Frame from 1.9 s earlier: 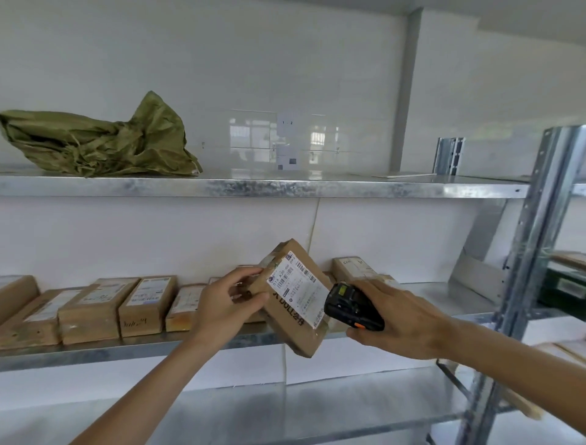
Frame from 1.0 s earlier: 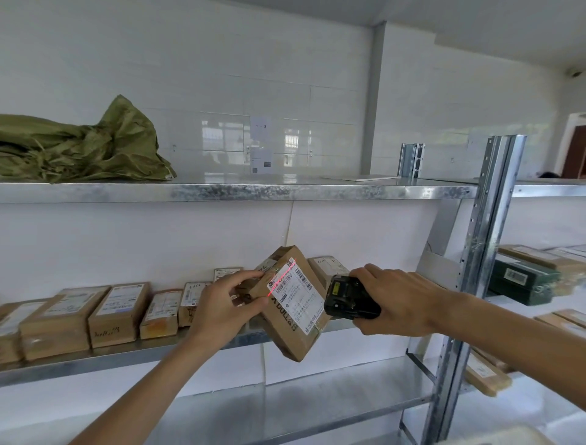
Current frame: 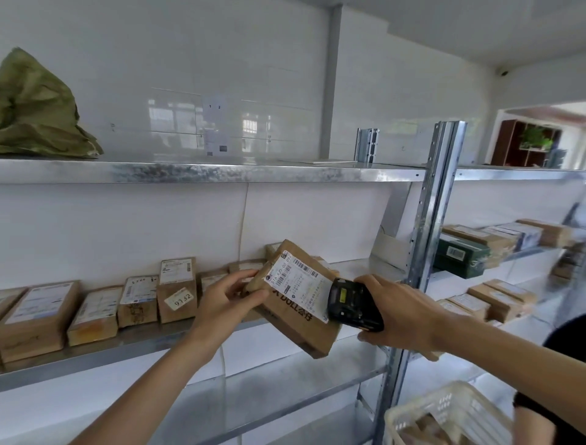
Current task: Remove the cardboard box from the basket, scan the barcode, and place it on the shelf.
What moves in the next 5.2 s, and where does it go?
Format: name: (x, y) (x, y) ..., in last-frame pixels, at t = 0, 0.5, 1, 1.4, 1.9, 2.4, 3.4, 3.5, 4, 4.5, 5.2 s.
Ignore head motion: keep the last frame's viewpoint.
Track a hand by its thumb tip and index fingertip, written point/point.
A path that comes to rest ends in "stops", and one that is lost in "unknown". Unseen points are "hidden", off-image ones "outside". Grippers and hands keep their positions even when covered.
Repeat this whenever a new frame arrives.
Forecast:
black handheld barcode scanner: (354, 306) (412, 283) (426, 269) (414, 259) (397, 259) (385, 271) (371, 263) (369, 262) (369, 261) (363, 242) outside
flat cardboard box with black lettering and white label: (298, 297) (374, 283) (395, 262) (384, 253) (376, 254) (367, 267) (362, 261) (360, 260) (359, 259) (371, 264) hidden
left hand: (267, 293)/(263, 273) (343, 270)/(335, 264) (381, 255)/(365, 243) (369, 245)/(358, 240) (366, 251)/(357, 249) (357, 270)/(353, 265) (366, 269)/(353, 264) (365, 269)/(352, 264) (361, 266)/(349, 262) (345, 247)/(331, 233) unknown
right hand: (354, 335)/(348, 283) (408, 310)/(407, 269) (420, 287)/(423, 255) (407, 276)/(410, 248) (392, 272)/(394, 249) (383, 283)/(383, 261) (369, 273)/(371, 258) (368, 272)/(369, 257) (367, 271)/(368, 255) (363, 257)/(358, 235) outside

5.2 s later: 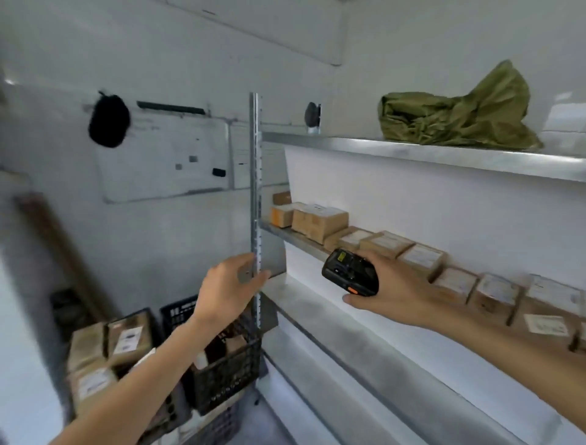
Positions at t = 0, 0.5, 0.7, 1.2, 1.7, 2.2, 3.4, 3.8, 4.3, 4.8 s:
black handheld barcode scanner: (351, 273) (232, 262) (226, 264) (216, 287) (216, 321) (211, 328) (213, 319) (214, 294) (217, 264) (238, 233)
long worn cardboard box with white label and black mark: (201, 358) (201, 358) (201, 358) (201, 358) (201, 358) (197, 357) (206, 343) (202, 314) (205, 285) (223, 255)
left hand: (269, 270)/(256, 253) (181, 271)/(171, 267) (184, 272)/(175, 270) (187, 296)/(179, 295) (195, 330)/(186, 331) (195, 338)/(183, 337) (200, 332)/(198, 327) (197, 304)/(194, 302) (200, 278)/(195, 272) (216, 250)/(212, 239)
right hand: (341, 299)/(348, 258) (228, 275)/(233, 254) (223, 274)/(228, 257) (213, 293)/(219, 283) (212, 327)/(216, 322) (208, 332)/(212, 328) (210, 324)/(210, 324) (210, 300)/(211, 299) (212, 271)/(213, 269) (230, 238)/(233, 238)

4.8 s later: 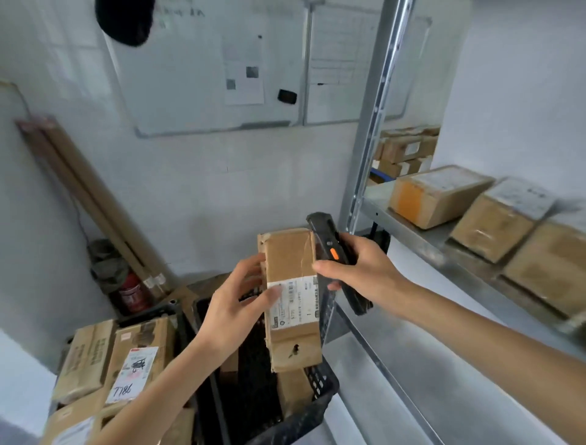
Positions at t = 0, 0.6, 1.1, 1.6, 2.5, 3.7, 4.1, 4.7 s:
black handheld barcode scanner: (334, 252) (547, 362) outside hidden hidden hidden hidden hidden
long worn cardboard box with white label and black mark: (292, 299) (415, 330) (522, 354) outside hidden hidden hidden hidden
left hand: (277, 288)/(270, 255) (395, 287)/(381, 247) (532, 411)/(497, 237) unknown
right hand: (313, 265)/(320, 259) (500, 394)/(492, 326) outside unknown

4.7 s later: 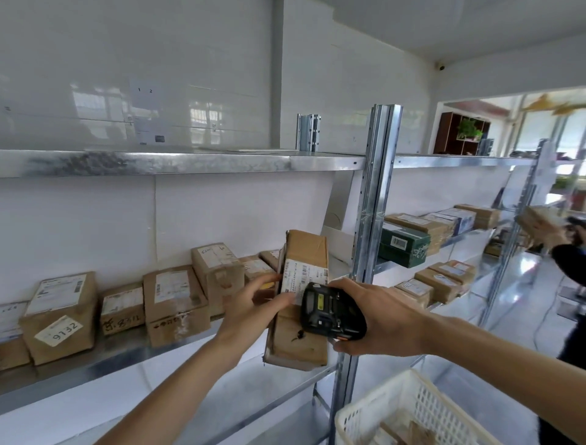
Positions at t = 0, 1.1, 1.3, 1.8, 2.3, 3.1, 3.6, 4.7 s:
black handheld barcode scanner: (332, 312) (372, 267) (364, 267) (355, 268) (347, 259) (337, 254) (337, 254) (232, 247)
long worn cardboard box with white label and black mark: (299, 298) (366, 252) (360, 253) (350, 254) (346, 250) (340, 247) (341, 246) (322, 252)
left hand: (294, 293)/(288, 275) (354, 266)/(353, 254) (352, 265)/(347, 254) (343, 266)/(337, 257) (340, 275)/(335, 256) (330, 269)/(328, 259) (331, 268)/(329, 257) (171, 268)/(161, 249)
right hand: (333, 346)/(322, 289) (375, 283)/(361, 257) (368, 281)/(355, 258) (359, 280)/(347, 261) (350, 271)/(341, 255) (340, 266)/(333, 251) (340, 267)/(333, 248) (234, 268)/(218, 243)

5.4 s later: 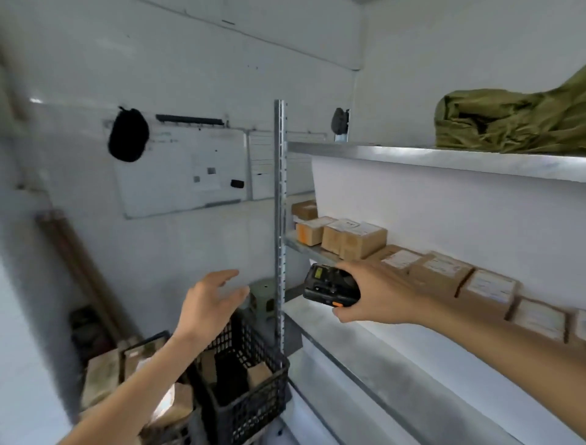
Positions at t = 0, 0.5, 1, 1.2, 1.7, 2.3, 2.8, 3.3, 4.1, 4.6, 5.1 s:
black handheld barcode scanner: (331, 286) (242, 272) (237, 287) (235, 300) (231, 330) (231, 346) (231, 344) (227, 315) (238, 275) (239, 266) (233, 275)
narrow smooth cardboard box with wraparound label: (209, 367) (209, 367) (209, 367) (209, 367) (209, 367) (208, 364) (208, 358) (208, 324) (224, 282) (223, 274) (217, 276)
left hand: (245, 288)/(240, 273) (184, 292)/(178, 284) (200, 305)/(192, 301) (206, 314)/(199, 311) (210, 340)/(200, 337) (216, 364)/(206, 362) (213, 360)/(201, 352) (210, 326)/(199, 317) (217, 285)/(214, 275) (223, 279)/(211, 268) (228, 283)/(204, 268)
right hand: (337, 315)/(339, 292) (242, 287)/(245, 274) (236, 296)/(240, 288) (233, 307)/(237, 298) (230, 337)/(232, 327) (231, 350)/(233, 340) (231, 350)/(233, 342) (225, 322)/(227, 315) (237, 287)/(234, 273) (234, 280)/(232, 260) (228, 288)/(225, 264)

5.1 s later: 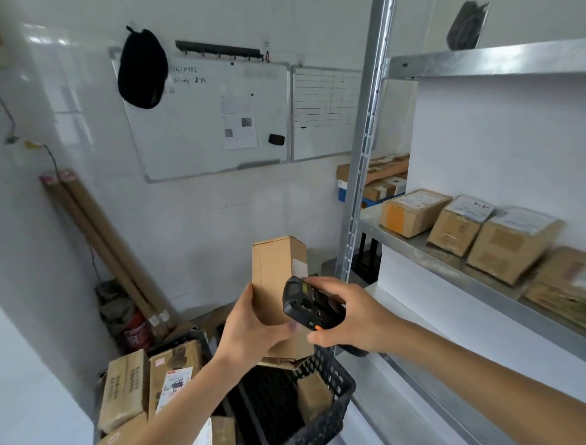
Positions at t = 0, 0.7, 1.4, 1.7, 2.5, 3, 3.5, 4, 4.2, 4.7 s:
black handheld barcode scanner: (314, 306) (361, 325) (405, 345) (465, 340) outside outside outside outside outside (494, 402)
narrow smooth cardboard box with wraparound label: (281, 300) (319, 312) (343, 315) (366, 303) (470, 288) (488, 287) (495, 286) (496, 287) (487, 293) (419, 340)
left hand: (304, 320)/(256, 279) (307, 331)/(306, 298) (355, 355)/(332, 305) (358, 327)/(347, 282) (456, 328)/(433, 267) (477, 327)/(445, 262) (482, 321)/(451, 260) (487, 319)/(450, 260) (478, 321)/(443, 266) (389, 338)/(396, 324)
right hand: (309, 335)/(298, 283) (354, 359)/(338, 297) (400, 385)/(378, 316) (460, 384)/(436, 310) outside outside outside outside outside outside/(472, 358)

